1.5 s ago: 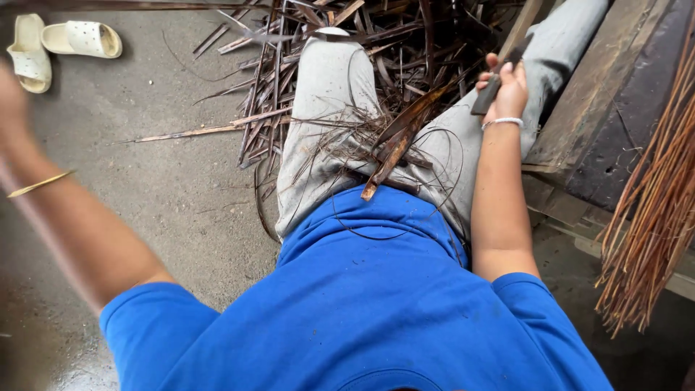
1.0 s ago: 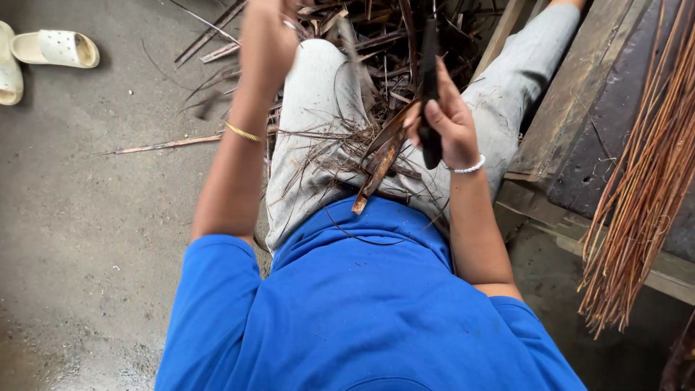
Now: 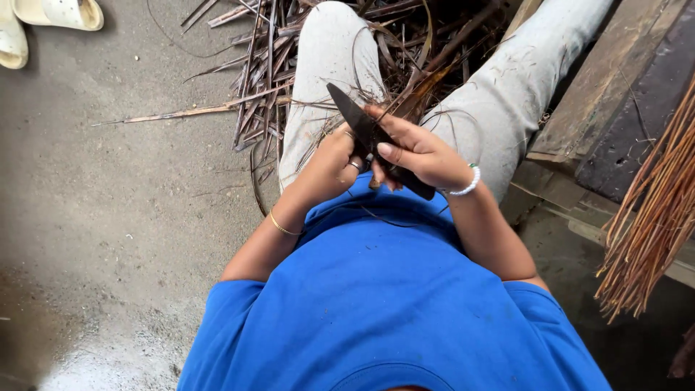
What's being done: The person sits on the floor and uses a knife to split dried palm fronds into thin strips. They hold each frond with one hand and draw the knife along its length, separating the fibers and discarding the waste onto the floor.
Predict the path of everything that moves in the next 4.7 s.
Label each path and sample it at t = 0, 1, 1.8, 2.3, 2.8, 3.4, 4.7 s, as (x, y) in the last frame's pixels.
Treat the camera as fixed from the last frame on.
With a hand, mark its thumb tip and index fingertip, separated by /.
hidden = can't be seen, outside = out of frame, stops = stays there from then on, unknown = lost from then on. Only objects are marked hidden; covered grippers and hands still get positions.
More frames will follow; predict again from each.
dark knife: (377, 138) (385, 152) (416, 128) (504, 68) (385, 145) (428, 99) (489, 59)
thin palm leaf rib: (418, 81) (425, 95) (405, 108) (406, 93) (426, 91) (408, 94) (404, 92)
left hand: (360, 154)/(370, 139) (359, 150)/(364, 161) (324, 172)/(336, 165) (296, 171)/(303, 172) (347, 149)/(357, 145) (328, 165)/(338, 172) (292, 182)/(309, 170)
right hand: (382, 150)/(363, 106) (386, 159)/(376, 117) (417, 137)/(408, 85) (504, 59)/(523, 11) (387, 150)/(379, 110) (431, 112)/(430, 59) (487, 54)/(496, 3)

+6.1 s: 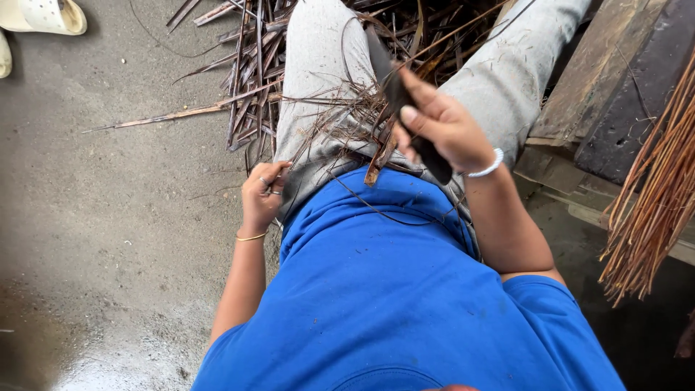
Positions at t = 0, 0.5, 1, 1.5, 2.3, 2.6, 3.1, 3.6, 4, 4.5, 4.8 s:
dark knife: (404, 106) (496, 64) (404, 110) (466, 76) (390, 142) (461, 75) (431, 97) (539, 47) (380, 136) (408, 107) (401, 124)
thin palm leaf rib: (396, 72) (389, 94) (426, 56) (421, 65) (388, 104) (403, 92) (401, 88) (360, 91) (360, 112) (393, 93) (385, 105)
left hand: (285, 173)/(289, 164) (260, 182)/(268, 175) (381, 108)/(382, 91) (336, 140)/(345, 151) (334, 163)/(332, 175) (311, 177)/(306, 187) (341, 155)/(349, 165) (237, 169)/(246, 170) (327, 123)/(333, 123) (351, 139)/(363, 143) (348, 149)/(356, 159)
right hand: (404, 117)/(394, 64) (496, 56)/outside (410, 122)/(407, 73) (467, 75)/(475, 23) (399, 153)/(377, 109) (460, 83)/(465, 24) (435, 109)/(434, 55) (553, 2)/(562, 16) (386, 145)/(368, 101) (414, 125)/(407, 71) (410, 139)/(393, 90)

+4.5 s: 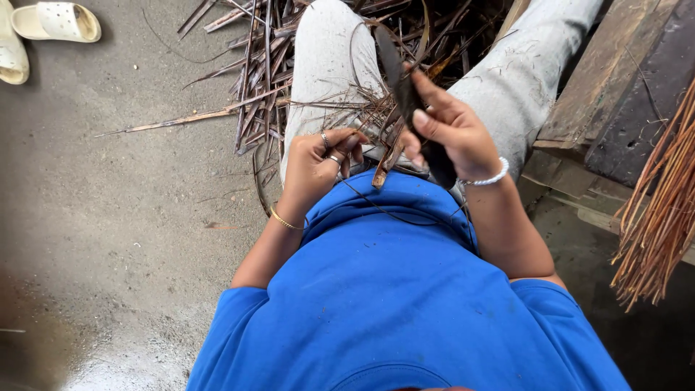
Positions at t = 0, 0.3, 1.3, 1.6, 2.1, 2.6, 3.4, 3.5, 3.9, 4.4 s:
dark knife: (410, 106) (404, 123) (598, 51) (408, 117) (416, 94) (389, 172) (425, 106) (400, 115) (455, 109) (405, 137)
thin palm leaf rib: (396, 92) (388, 104) (313, 99) (201, 94) (298, 140) (275, 128) (396, 115) (399, 111) (416, 104) (426, 101)
left hand: (355, 138)/(366, 142) (351, 148)/(359, 158) (162, 150)/(180, 148) (104, 143)/(122, 148) (140, 172)/(155, 186) (147, 158)/(134, 177) (219, 89)/(222, 89) (377, 144)/(371, 99) (368, 138)/(378, 152) (385, 133)/(392, 131)
right hand: (417, 124)/(410, 71) (413, 138)/(396, 89) (637, 20)/outside (419, 137)/(403, 96) (418, 107)/(402, 46) (400, 183)/(362, 132) (426, 115)/(410, 91) (405, 123)/(394, 94) (458, 122)/(447, 74) (411, 151)/(401, 99)

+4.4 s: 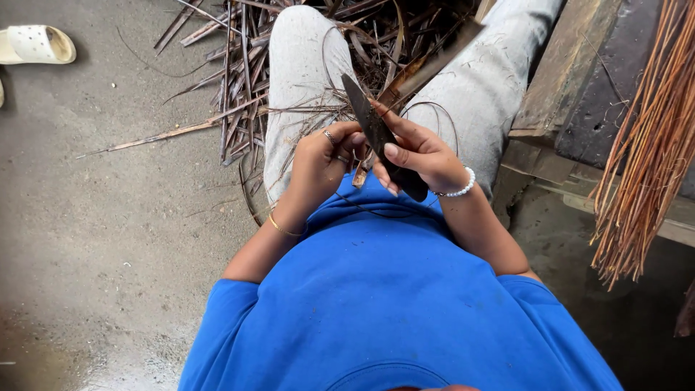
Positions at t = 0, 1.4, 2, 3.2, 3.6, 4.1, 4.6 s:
dark knife: (380, 137) (408, 77) (372, 134) (443, 34) (448, 54) (424, 76) (380, 126)
thin palm leaf rib: (396, 100) (382, 101) (353, 125) (651, 95) hidden hidden hidden
dried brown palm frond: (393, 88) (393, 88) (393, 88) (393, 88) (406, 88) (376, 20) (428, 51)
left hand: (360, 134)/(368, 132) (344, 153)/(342, 164) (340, 142)/(339, 161) (633, 92)/(674, 101) (373, 130)/(353, 116) (332, 69)/(330, 73) (362, 117)/(371, 130)
right hand: (387, 149)/(372, 100) (410, 91)/(404, 69) (374, 138)/(348, 106) (439, 50)/(455, 26) (448, 47)/(461, 24) (424, 83)/(424, 45) (385, 131)/(362, 101)

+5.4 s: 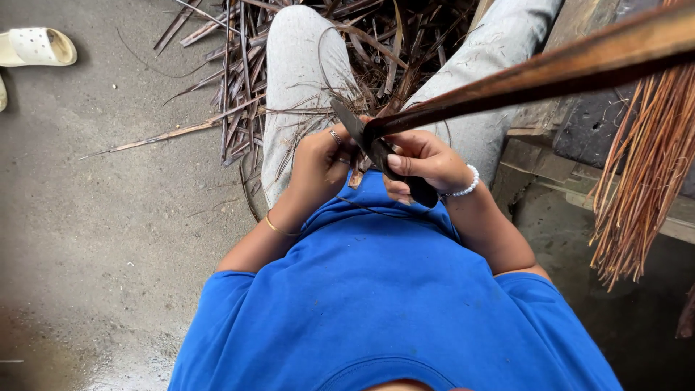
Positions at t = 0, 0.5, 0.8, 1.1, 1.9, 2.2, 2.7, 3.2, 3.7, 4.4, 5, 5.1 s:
dark knife: (380, 152) (377, 154) (382, 174) (366, 151) (455, 72) (428, 72) (401, 98) (536, 53) (416, 67) (414, 128) (412, 113) (414, 115)
dried brown palm frond: (532, 78) (502, 67) (414, 62) (419, 61) (407, 83) (384, 91) (419, 80) (248, 76) (419, 44) (412, 52) (445, 61) (449, 60)
left hand: (358, 134)/(363, 152) (360, 137)/(356, 165) (350, 166)/(334, 173) (343, 136)/(338, 156) (281, 170)/(271, 182) (226, 144)/(227, 141) (354, 114)/(354, 121) (205, 111)/(208, 117) (348, 95)/(371, 57) (347, 123)/(363, 119) (393, 150)/(397, 110) (393, 148)/(397, 106)
right hand: (388, 158)/(365, 127) (386, 162)/(360, 135) (396, 184)/(373, 157) (375, 159)/(356, 124) (453, 76)/(450, 54) (428, 90)/(421, 66) (402, 105)/(392, 101) (553, 33)/(572, 7) (416, 83)/(410, 54) (419, 149)/(417, 81) (417, 121)/(408, 86) (417, 120)/(407, 86)

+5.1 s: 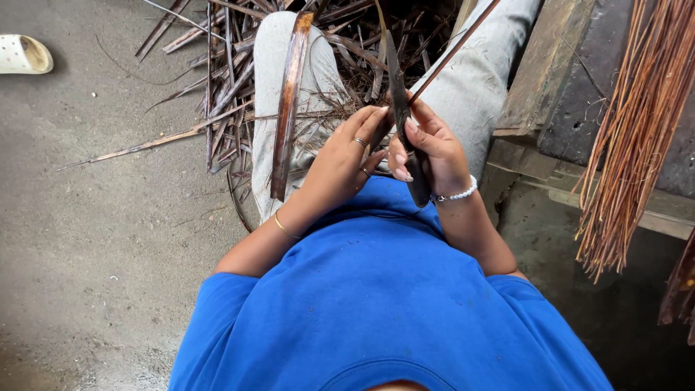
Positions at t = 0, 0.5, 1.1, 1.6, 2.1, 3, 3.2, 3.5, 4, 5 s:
dark knife: (403, 119) (390, 148) (385, 174) (397, 147) (429, 117) (518, 78) (592, 75) (380, 127) (378, 140) (496, 86)
dried brown palm frond: (440, 67) (443, 72) (437, 79) (429, 73) (437, 76) (424, 75) (469, 96) (464, 86) (453, 67) (469, 68)
left hand: (383, 152)/(386, 110) (371, 141)/(379, 146) (358, 166)/(336, 186) (354, 157)/(355, 176) (326, 165)/(341, 155) (199, 179)/(207, 175) (172, 195)/(180, 183) (286, 128)/(299, 96) (338, 139)/(355, 120) (288, 152)/(301, 135)
right hand: (406, 124)/(395, 91) (396, 157)/(380, 114) (392, 180)/(372, 147) (403, 155)/(394, 116) (430, 127)/(433, 83) (517, 79)/(551, 31) (598, 58)/(662, 25) (385, 140)/(381, 92) (381, 146)/(374, 101) (491, 102)/(510, 56)

